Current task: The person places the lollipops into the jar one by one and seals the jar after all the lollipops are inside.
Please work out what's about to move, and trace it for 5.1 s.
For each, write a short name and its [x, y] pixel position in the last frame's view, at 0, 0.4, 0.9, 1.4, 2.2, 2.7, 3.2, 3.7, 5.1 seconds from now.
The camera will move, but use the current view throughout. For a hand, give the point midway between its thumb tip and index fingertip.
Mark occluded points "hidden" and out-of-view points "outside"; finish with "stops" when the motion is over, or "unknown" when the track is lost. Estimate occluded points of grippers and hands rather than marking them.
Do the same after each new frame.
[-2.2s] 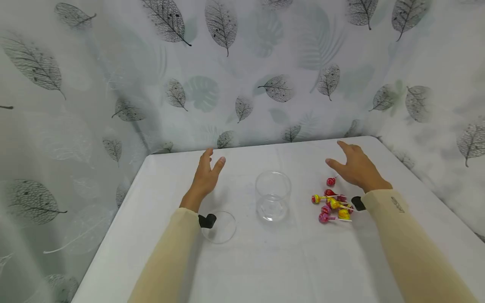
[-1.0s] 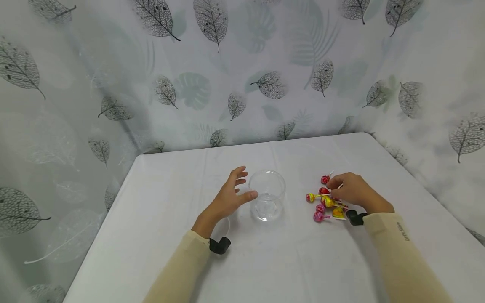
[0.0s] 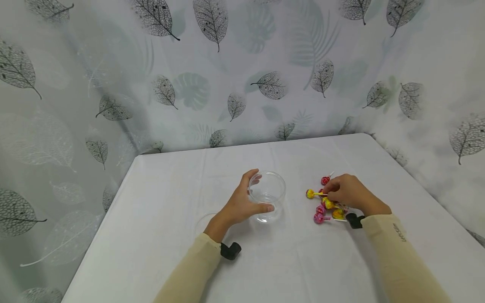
yellow lollipop: [311, 194] [310, 195] [309, 191] [310, 182] [298, 173] [291, 170] [279, 177] [271, 185] hidden
right hand: [327, 196] [325, 193] [324, 185] [329, 176] [317, 167] [310, 161] [297, 166] [287, 174] [327, 161]

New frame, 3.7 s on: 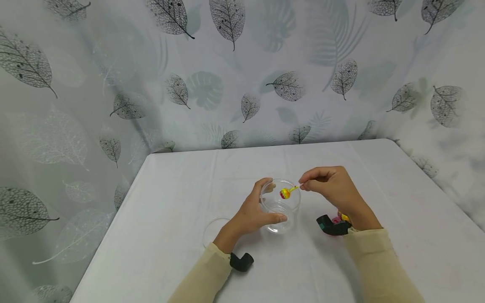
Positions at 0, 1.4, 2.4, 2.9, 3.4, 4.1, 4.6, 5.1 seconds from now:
red lollipop: [342, 203] [342, 203] [342, 203] [344, 204] [346, 199] [341, 195] [340, 193] [339, 191]
right hand: [304, 182] [348, 169] [360, 198] [356, 208] [357, 200] [354, 187] [353, 184] [353, 181]

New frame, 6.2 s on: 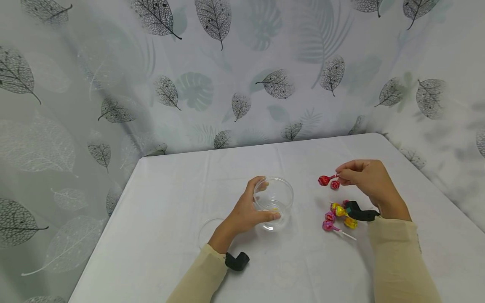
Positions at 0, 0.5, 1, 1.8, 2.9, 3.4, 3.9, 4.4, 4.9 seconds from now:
red lollipop: [324, 180] [321, 178] [314, 178] [300, 181] [274, 204] stops
right hand: [339, 171] [336, 169] [331, 169] [317, 172] [304, 171] [319, 165] [332, 162] [338, 166] [337, 177]

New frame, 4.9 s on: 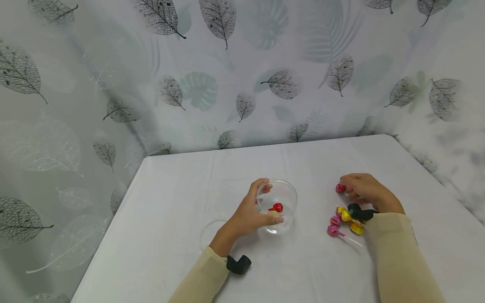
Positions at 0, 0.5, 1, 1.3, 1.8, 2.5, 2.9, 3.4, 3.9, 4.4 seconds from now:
red lollipop: [340, 189] [344, 194] [345, 196] [344, 197] [342, 194] [341, 189] [340, 185] [339, 182] [338, 180] [336, 178]
right hand: [344, 180] [351, 191] [354, 194] [354, 199] [354, 199] [351, 185] [349, 179] [348, 175] [347, 172] [344, 170]

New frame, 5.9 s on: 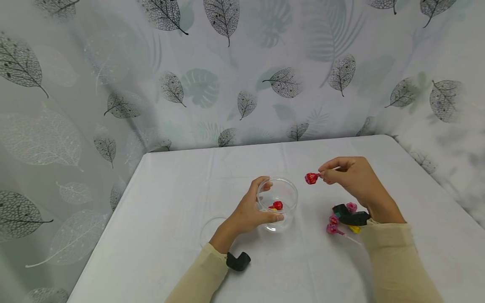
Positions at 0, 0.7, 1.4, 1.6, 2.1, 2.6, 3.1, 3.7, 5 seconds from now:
red lollipop: [311, 178] [298, 186] [291, 191] [290, 193] [288, 216] stops
right hand: [323, 171] [308, 178] [301, 185] [299, 185] [302, 178] [314, 173] [343, 177] [355, 200] [357, 204]

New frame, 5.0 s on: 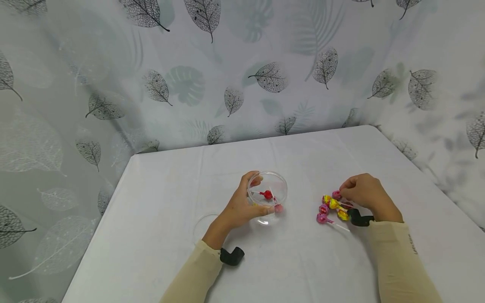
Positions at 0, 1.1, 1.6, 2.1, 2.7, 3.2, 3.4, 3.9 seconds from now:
pink lollipop: [337, 195] [332, 184] [328, 181] [324, 176] [317, 173] [305, 174] [300, 175] [285, 180]
right hand: [344, 194] [337, 180] [334, 176] [329, 171] [324, 167] [314, 170] [309, 171] [293, 176]

